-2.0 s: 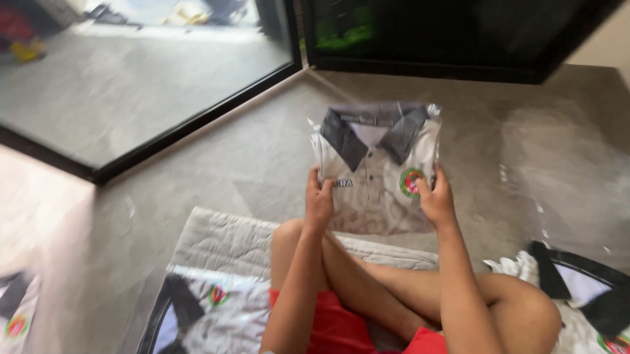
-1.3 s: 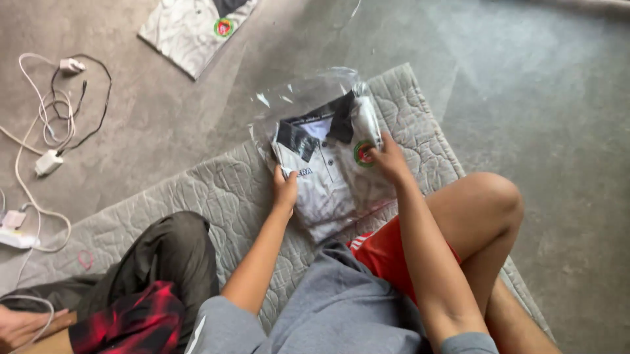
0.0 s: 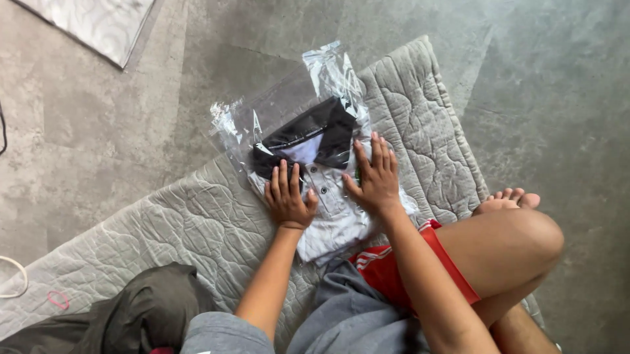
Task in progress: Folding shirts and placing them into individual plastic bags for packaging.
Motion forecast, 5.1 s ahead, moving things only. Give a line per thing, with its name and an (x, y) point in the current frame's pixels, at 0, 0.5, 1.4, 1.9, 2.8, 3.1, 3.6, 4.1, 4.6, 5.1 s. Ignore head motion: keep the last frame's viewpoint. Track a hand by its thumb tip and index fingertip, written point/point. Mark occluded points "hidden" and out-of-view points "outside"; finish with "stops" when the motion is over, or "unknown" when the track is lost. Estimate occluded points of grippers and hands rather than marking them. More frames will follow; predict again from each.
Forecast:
white polo shirt in clear plastic bag: (317, 175) (324, 174) (383, 237) hidden hidden hidden hidden hidden hidden hidden
left hand: (312, 190)/(298, 163) (319, 195)/(305, 169) (411, 211)/(408, 185) outside outside outside outside outside outside outside
right hand: (342, 176)/(356, 141) (334, 180)/(339, 146) outside outside outside outside outside outside outside outside

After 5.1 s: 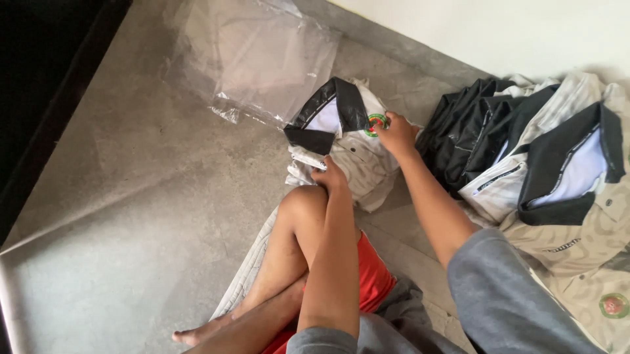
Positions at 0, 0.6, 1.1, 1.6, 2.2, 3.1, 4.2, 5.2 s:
white polo shirt with black collar: (346, 141) (335, 147) (343, 145) (337, 146) (337, 143) (342, 148) (199, 254) (195, 242)
left hand: (327, 155)/(320, 164) (323, 162)/(322, 167) (326, 166)/(326, 171) (325, 165)/(324, 170) (324, 165)/(324, 169) (324, 166)/(320, 166) (170, 280)/(174, 273) (203, 284)/(202, 291)
right hand: (374, 126)/(385, 115) (347, 142)/(354, 129) (359, 133)/(372, 116) (349, 148)/(362, 122) (355, 137)/(366, 115) (366, 128)/(375, 127) (208, 213)/(221, 206) (242, 191)/(245, 186)

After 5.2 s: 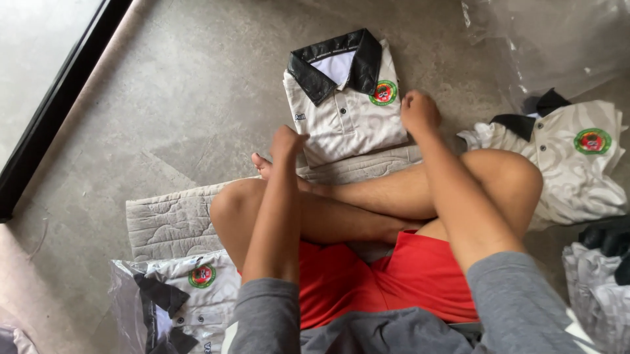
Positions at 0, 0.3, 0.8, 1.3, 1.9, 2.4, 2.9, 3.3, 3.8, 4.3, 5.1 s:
white polo shirt with black collar: (343, 101) (344, 94) (344, 88) (341, 90) (338, 70) (333, 72) (333, 79) (339, 77) (330, 67) (333, 70) (313, 88)
left hand: (305, 137)/(296, 142) (286, 94)/(281, 96) (286, 61)/(288, 68) (297, 85)/(283, 97) (305, 101)/(298, 111) (303, 79)/(292, 68) (329, 91)/(299, 67) (323, 112)/(322, 79) (325, 145)/(326, 113) (339, 137)/(330, 123) (250, 101)/(243, 107)
right hand: (406, 101)/(408, 100) (396, 73)/(405, 65) (395, 61)/(397, 55) (393, 90)/(411, 84) (391, 78)/(399, 82) (375, 102)/(378, 101) (384, 74)/(386, 70) (379, 108)/(395, 112) (390, 83)/(398, 87) (380, 83)/(386, 77) (376, 98)/(382, 83)

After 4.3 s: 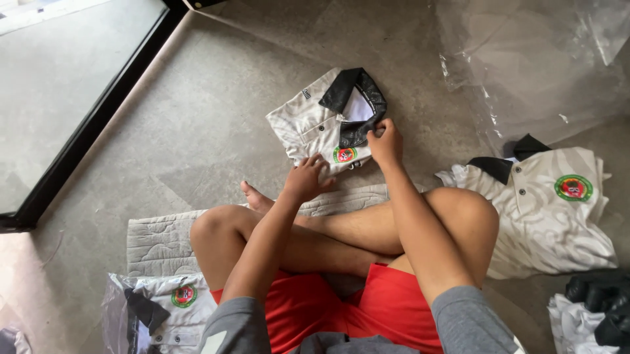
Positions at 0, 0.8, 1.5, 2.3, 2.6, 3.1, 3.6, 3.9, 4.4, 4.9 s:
white polo shirt with black collar: (328, 122) (312, 136) (295, 151) (317, 133) (313, 129) (320, 127) (322, 127) (324, 127) (319, 133) (327, 131)
left hand: (333, 181)/(326, 168) (257, 146)/(251, 151) (256, 141)/(244, 127) (245, 128)/(224, 121) (265, 122)/(250, 107) (265, 125)/(251, 112) (266, 126)/(252, 113) (265, 126)/(252, 115) (341, 144)/(342, 138) (388, 147)/(389, 135)
right hand: (370, 133)/(377, 128) (367, 147)/(372, 134) (351, 137)/(345, 120) (390, 122)/(396, 100) (351, 125)/(350, 97) (410, 105)/(424, 88) (358, 174)/(346, 153) (458, 127)/(456, 119) (447, 135)/(456, 137) (433, 122)/(439, 132)

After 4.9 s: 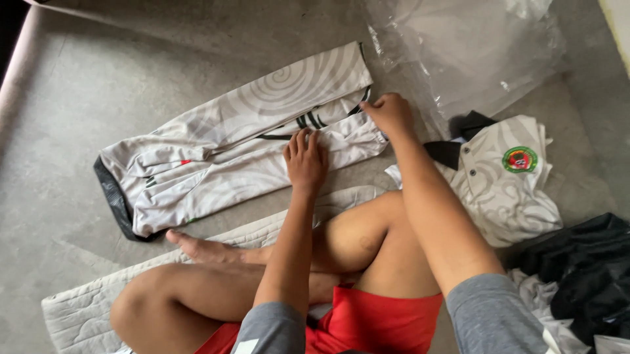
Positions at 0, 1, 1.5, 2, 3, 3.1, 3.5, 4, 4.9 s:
left hand: (321, 148)/(318, 134) (310, 144)/(307, 126) (314, 137)/(310, 132) (316, 134)/(303, 110) (314, 137)/(302, 118) (314, 136)/(302, 117) (314, 137)/(303, 118) (314, 135)/(302, 118) (371, 145)/(368, 139)
right hand: (366, 106)/(375, 115) (379, 118)/(393, 112) (382, 128)/(385, 123) (375, 102)/(374, 79) (357, 94)/(380, 86) (360, 96)/(380, 90) (358, 101)/(379, 92) (363, 95)/(379, 91) (355, 88)/(367, 85)

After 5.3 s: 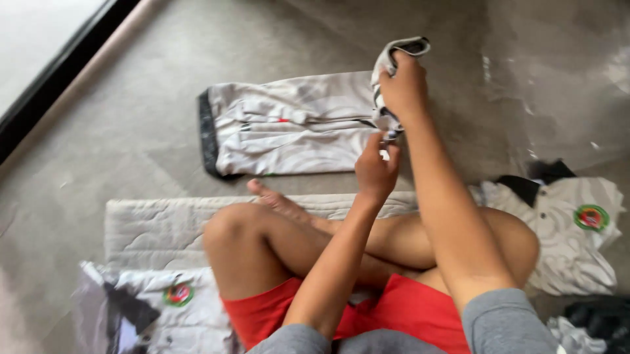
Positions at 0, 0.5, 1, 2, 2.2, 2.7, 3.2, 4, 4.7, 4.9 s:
white polo shirt with black collar: (307, 120) (268, 127) (301, 123) (341, 117) (340, 122) (337, 133) (340, 135) (331, 125) (325, 125) (323, 126)
left hand: (391, 147)/(385, 133) (287, 168)/(286, 180) (310, 155)/(301, 158) (358, 177)/(335, 174) (342, 170)/(331, 173) (285, 143)/(269, 143) (275, 123)/(273, 129) (309, 116)/(289, 96) (341, 113)/(332, 117) (321, 117)/(325, 117)
right hand: (385, 72)/(391, 57) (324, 114)/(335, 99) (376, 129)/(381, 127) (408, 132)/(417, 137) (414, 131)/(422, 132) (397, 141)/(406, 138) (380, 90)/(382, 89) (370, 87)/(384, 70) (330, 139)/(329, 133) (333, 139)/(326, 127)

